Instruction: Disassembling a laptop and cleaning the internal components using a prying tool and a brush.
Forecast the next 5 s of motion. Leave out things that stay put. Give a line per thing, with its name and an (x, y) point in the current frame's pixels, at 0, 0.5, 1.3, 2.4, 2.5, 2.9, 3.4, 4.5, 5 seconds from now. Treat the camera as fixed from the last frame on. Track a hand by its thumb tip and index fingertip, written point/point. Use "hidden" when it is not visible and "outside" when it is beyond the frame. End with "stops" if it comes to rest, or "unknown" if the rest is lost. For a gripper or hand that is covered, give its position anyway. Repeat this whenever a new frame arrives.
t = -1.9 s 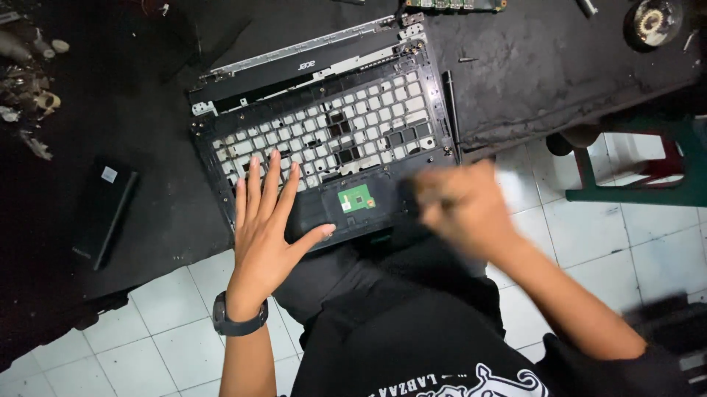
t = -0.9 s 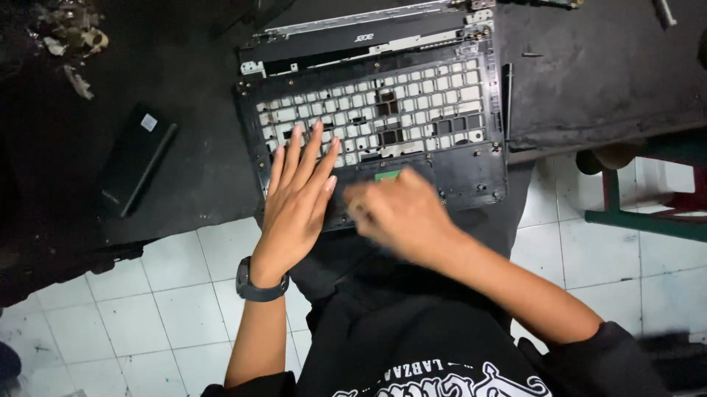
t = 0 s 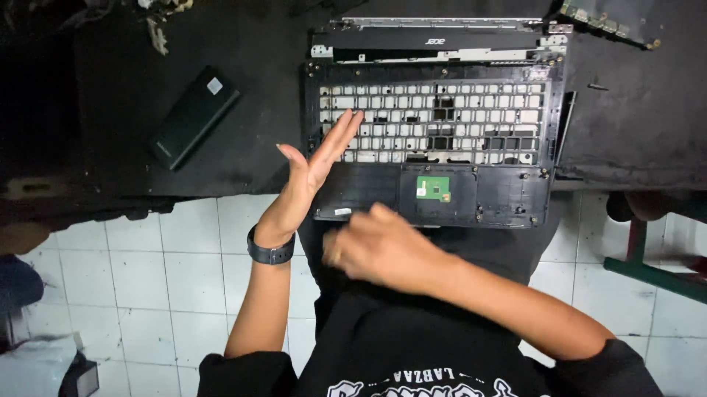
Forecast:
black laptop palmrest frame with green touchpad board: (431, 143) (422, 150) (412, 162) outside outside outside outside stops
wooden-handled brush: (331, 251) (677, 202) (652, 100) (648, 91) (645, 91) (645, 88) (645, 90) (617, 101) outside
left hand: (283, 147)/(352, 109) (332, 152)/(304, 106) (305, 165)/(303, 146) outside outside outside outside (423, 174)/(430, 118) (427, 183)/(428, 131)
right hand: (334, 261)/(341, 250) (663, 210)/(647, 191) (663, 113)/(656, 92) (661, 115)/(652, 99) (659, 116)/(650, 98) (659, 115)/(649, 100) (659, 115)/(651, 99) (625, 103)/(629, 108) (674, 107)/(696, 108)

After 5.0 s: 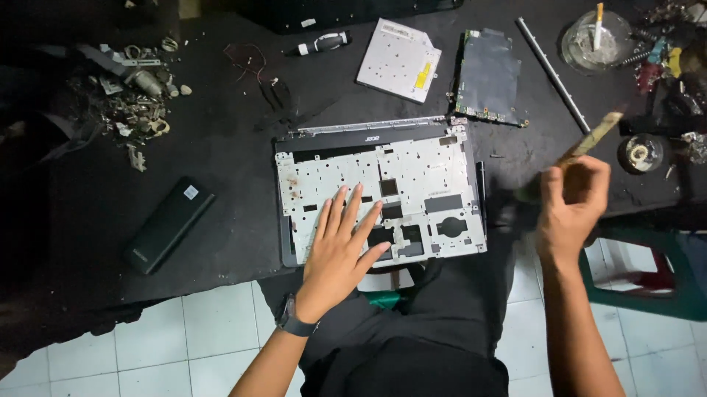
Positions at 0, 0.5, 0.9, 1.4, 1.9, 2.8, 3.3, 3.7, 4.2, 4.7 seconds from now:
wooden-handled brush: (574, 154) (460, 132) (409, 120) (325, 142) (286, 163) (433, 233) (446, 243) (430, 277) (503, 257) (547, 234)
left hand: (389, 246)/(381, 203) (387, 248)/(371, 200) (392, 255)/(354, 188) (398, 255)/(395, 222) (403, 251)/(396, 215) (397, 235)/(396, 192) (398, 235)/(400, 196) (399, 235)/(400, 198) (412, 257)/(411, 212) (399, 281)/(415, 219)
right hand: (549, 164)/(562, 163) (442, 134)/(457, 143) (392, 126)/(404, 128) (317, 159)/(319, 152) (290, 174)/(287, 159) (431, 237)/(427, 231) (447, 236)/(442, 242) (426, 274)/(434, 269) (480, 248)/(473, 260) (532, 226)/(523, 226)

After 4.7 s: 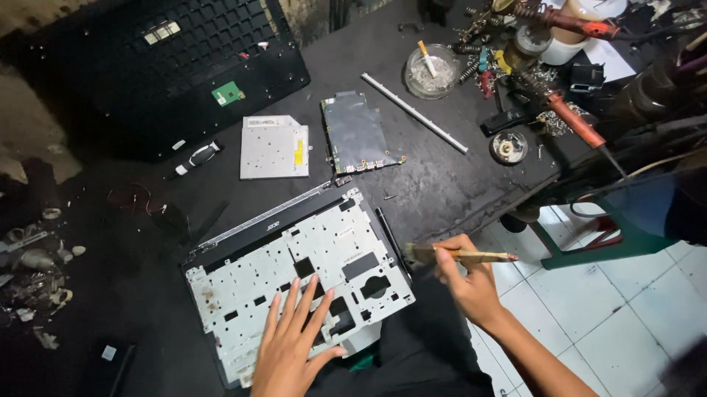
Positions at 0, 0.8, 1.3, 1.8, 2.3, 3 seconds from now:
wooden-handled brush: (455, 255) (460, 261) (457, 263) (459, 261) (466, 263) (462, 284)
silver perforated metal keyboard plate: (298, 287) (243, 270) (267, 307) (268, 334) (191, 322) (242, 298)
left hand: (349, 350)/(334, 288) (218, 311)/(262, 269) (252, 366)/(300, 328) outside/(302, 351) outside/(173, 361) (256, 361)/(200, 346)
right hand: (440, 253)/(435, 254) (444, 260)/(439, 262) (442, 261)/(438, 263) (445, 258)/(442, 263) (452, 259)/(449, 263) (444, 281)/(445, 279)

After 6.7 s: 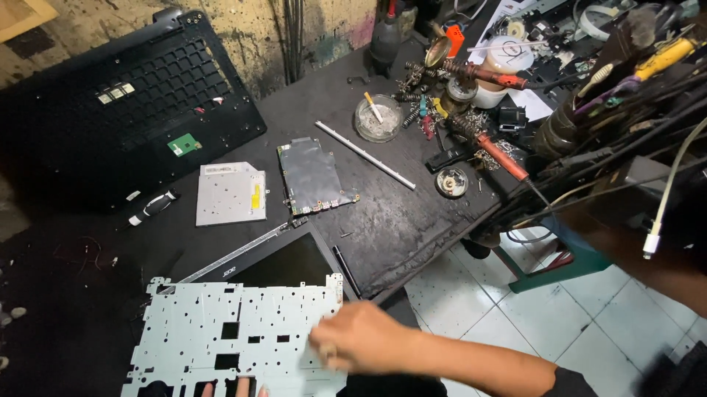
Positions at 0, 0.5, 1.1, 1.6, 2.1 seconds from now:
wooden-handled brush: (326, 351) (307, 383) (277, 323) (256, 305) (355, 224)
right hand: (322, 357)/(325, 351) (303, 393)/(308, 378) (277, 321)/(287, 338) (251, 307)/(266, 302) (357, 240)/(365, 226)

